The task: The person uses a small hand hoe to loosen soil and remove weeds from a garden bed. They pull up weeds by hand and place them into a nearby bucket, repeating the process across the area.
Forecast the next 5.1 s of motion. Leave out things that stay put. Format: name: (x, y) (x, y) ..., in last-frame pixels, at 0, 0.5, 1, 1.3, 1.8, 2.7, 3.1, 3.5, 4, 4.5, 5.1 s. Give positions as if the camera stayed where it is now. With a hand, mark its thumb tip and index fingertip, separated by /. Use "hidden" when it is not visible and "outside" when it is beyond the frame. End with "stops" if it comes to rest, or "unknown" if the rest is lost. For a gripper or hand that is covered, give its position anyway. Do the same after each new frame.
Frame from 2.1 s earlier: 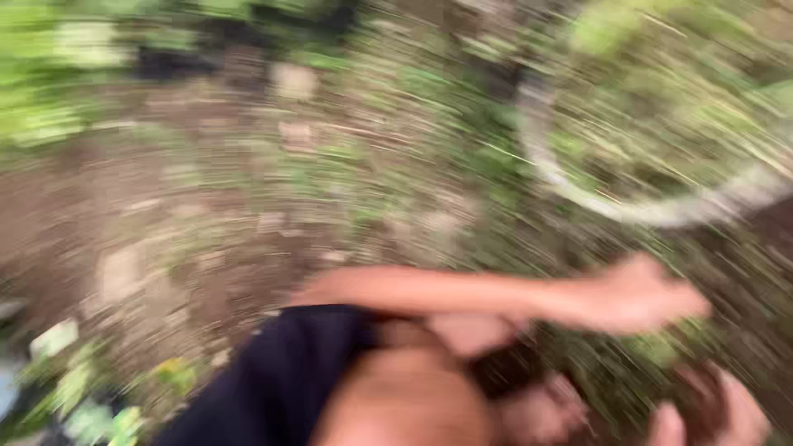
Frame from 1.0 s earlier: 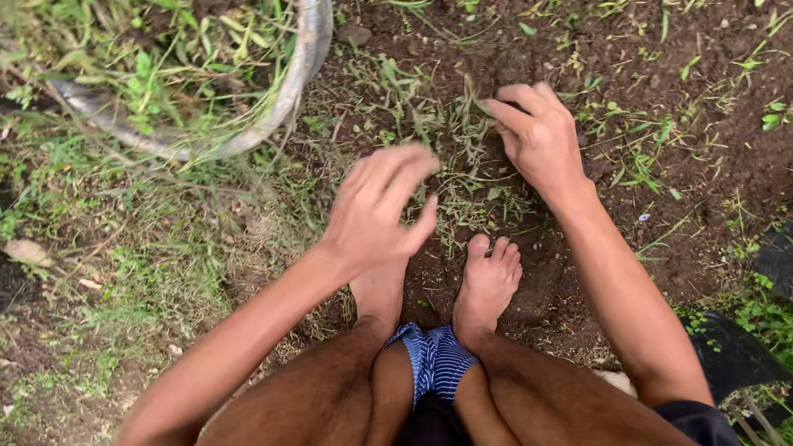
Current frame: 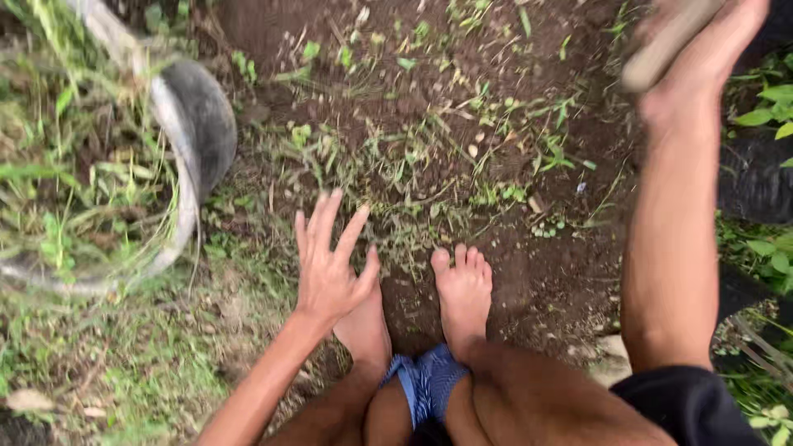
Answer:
small hand hoe with wooden handle: hidden (519, 110) (485, 17) (457, 163) (386, 67) (417, 167) outside (480, 120) (500, 176) (476, 91) (481, 176)
left hand: (374, 248)/(367, 203) (375, 205)/(322, 155) (391, 211)/(346, 168) (404, 215)/(374, 174) (379, 227)/(323, 183) (335, 238)/(272, 200) (349, 233)/(292, 191) (341, 241)/(286, 194) (371, 247)/(321, 199) (388, 247)/(337, 198) (357, 258)/(298, 211)

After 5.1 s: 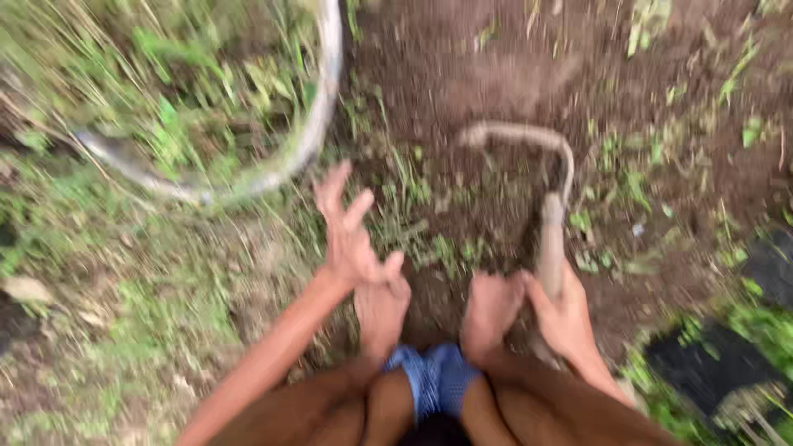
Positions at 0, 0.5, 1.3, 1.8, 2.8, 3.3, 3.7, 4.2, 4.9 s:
small hand hoe with wooden handle: (553, 208) (549, 202) (626, 159) (657, 241) (767, 177) (756, 175) stops
bunch of grassy weeds: hidden hidden hidden hidden (576, 83) (548, 67) (521, 126) (458, 73) outside
left hand: (407, 251)/(369, 192) (420, 237)/(382, 175) (446, 260)/(433, 203) (445, 285)/(463, 235) (456, 256)/(480, 177) (485, 211)/(469, 145) (497, 171)/(480, 155) (426, 65)/(420, 96) (460, 213)/(414, 140)
right hand: (526, 255)/(536, 231) (524, 273)/(531, 254) (580, 211)/(586, 207) (576, 276)/(579, 278) (659, 207)/(714, 187) (555, 106)/(555, 95) (518, 80)/outside (511, 100)/(519, 73) outside

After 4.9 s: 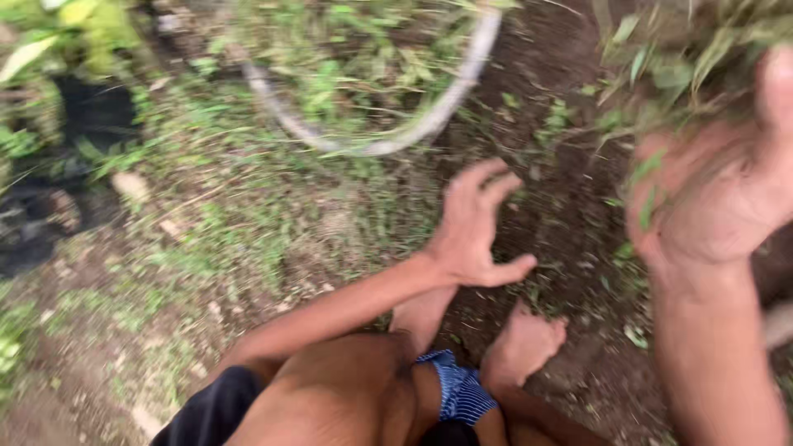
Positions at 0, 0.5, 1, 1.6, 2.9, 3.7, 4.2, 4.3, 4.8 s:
clump of leafy weeds and soil: hidden hidden hidden (653, 286) (729, 345) (618, 329) (675, 273) (654, 266) (651, 321)
small tuft of weeds: hidden hidden hidden hidden (503, 188) (501, 199) (514, 183) (519, 178) (604, 122)
left hand: (531, 255)/(511, 174) (498, 307)/(536, 247) (549, 256)/(607, 214) (522, 232)/(544, 215) (496, 206)/(504, 190) (518, 228)/(484, 237) (519, 204)/(520, 196) (529, 194)/(528, 192) (597, 146)/(598, 100)
right hand: (727, 77)/(762, 1) (600, 308)/(710, 275) (568, 268)/(661, 254) (564, 284)/(615, 271) (708, 335)/(728, 328) (618, 320)/(608, 324) (621, 260)/(704, 258) (624, 256)/(655, 250) (701, 321)/(685, 306)

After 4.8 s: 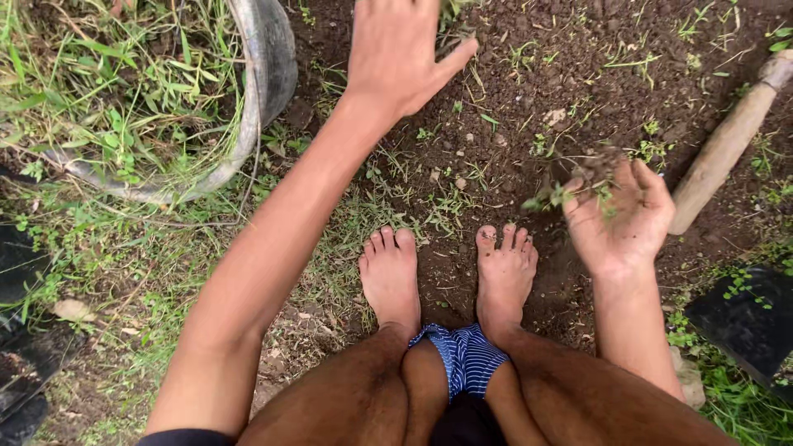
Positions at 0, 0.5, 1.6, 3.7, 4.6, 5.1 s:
clump of leafy weeds and soil: (592, 183) (521, 193) (501, 33) (115, 0) hidden hidden
small tuft of weeds: (454, 12) (448, 137) hidden hidden hidden hidden
left hand: (460, 41)/outside (446, 126)/(447, 133) (459, 117)/(453, 58) (159, 55)/(114, 15) (471, 213)/(485, 162) (448, 190)/(461, 140)
right hand: (634, 159)/(614, 153) (569, 167)/(532, 164) outside (165, 65)/(134, 10) (455, 191)/(438, 138) (559, 39)/outside

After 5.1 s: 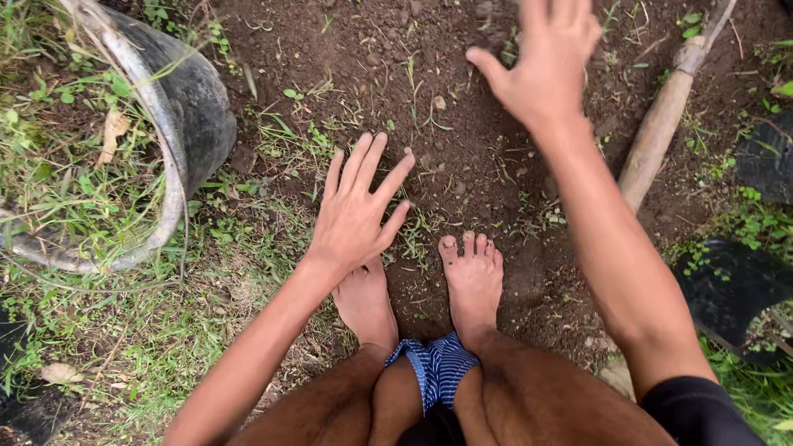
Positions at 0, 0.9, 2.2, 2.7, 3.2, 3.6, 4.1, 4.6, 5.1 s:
handful of weeds with roots: hidden (498, 78) (511, 117) (530, 128) (552, 139) (526, 30) (536, 118) (547, 126) (439, 171)
left hand: (406, 204)/(409, 155) (404, 203)/(392, 155) (401, 176)/(404, 170) (372, 159)/(362, 127) (366, 116)/(365, 100) (367, 121)/(369, 96) (357, 159)/(356, 137) (391, 199)/(393, 182) (406, 210)/(359, 142)
right hand: (488, 46)/outside (481, 101)/(473, 69) (535, 111)/(535, 108) (474, 93)/(461, 42) (546, 151)/(547, 123) (516, 66)/(532, 20) (525, 131)/(531, 109) (522, 141)/(541, 115) (494, 142)/(411, 141)

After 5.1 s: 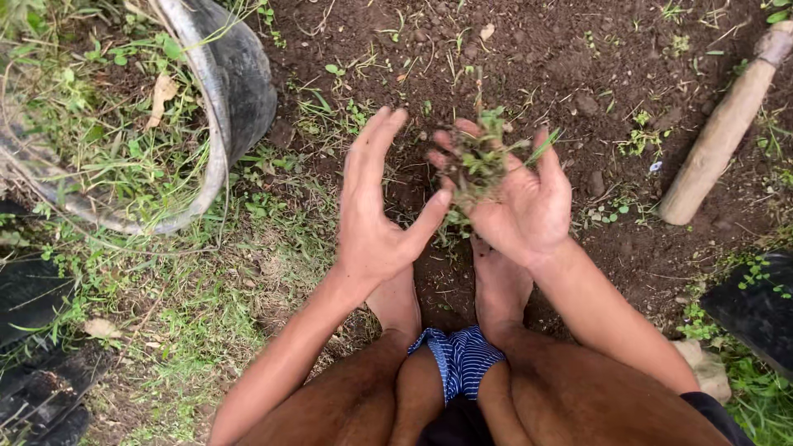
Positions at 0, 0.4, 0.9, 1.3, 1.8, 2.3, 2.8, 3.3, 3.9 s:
handful of weeds with roots: (483, 159) (447, 169) (445, 167) (302, 225) hidden hidden hidden hidden hidden
small green weed sprig: (642, 136) (642, 136) (642, 136) (642, 136) (635, 154) (470, 220) (428, 267) hidden hidden
small round-leaved weed: (607, 213) (607, 213) (607, 213) (607, 213) (607, 213) (607, 213) (607, 213) (621, 227) (539, 255)
left hand: (448, 197)/(406, 121) (424, 210)/(383, 135) (444, 226)/(385, 140) (302, 200)/(291, 171) (301, 232)/(261, 210) (446, 252)/(455, 208) (415, 277)/(403, 268) (377, 273)/(375, 262) (288, 269)/(251, 255)
right hand: (547, 130)/(457, 126) (465, 137)/(422, 135) (497, 143)/(422, 136) (523, 184)/(455, 182) (639, 152)/(649, 134) (452, 245)/(445, 224) (460, 256)/(450, 254) (589, 243)/(610, 225) (534, 256)/(536, 242)

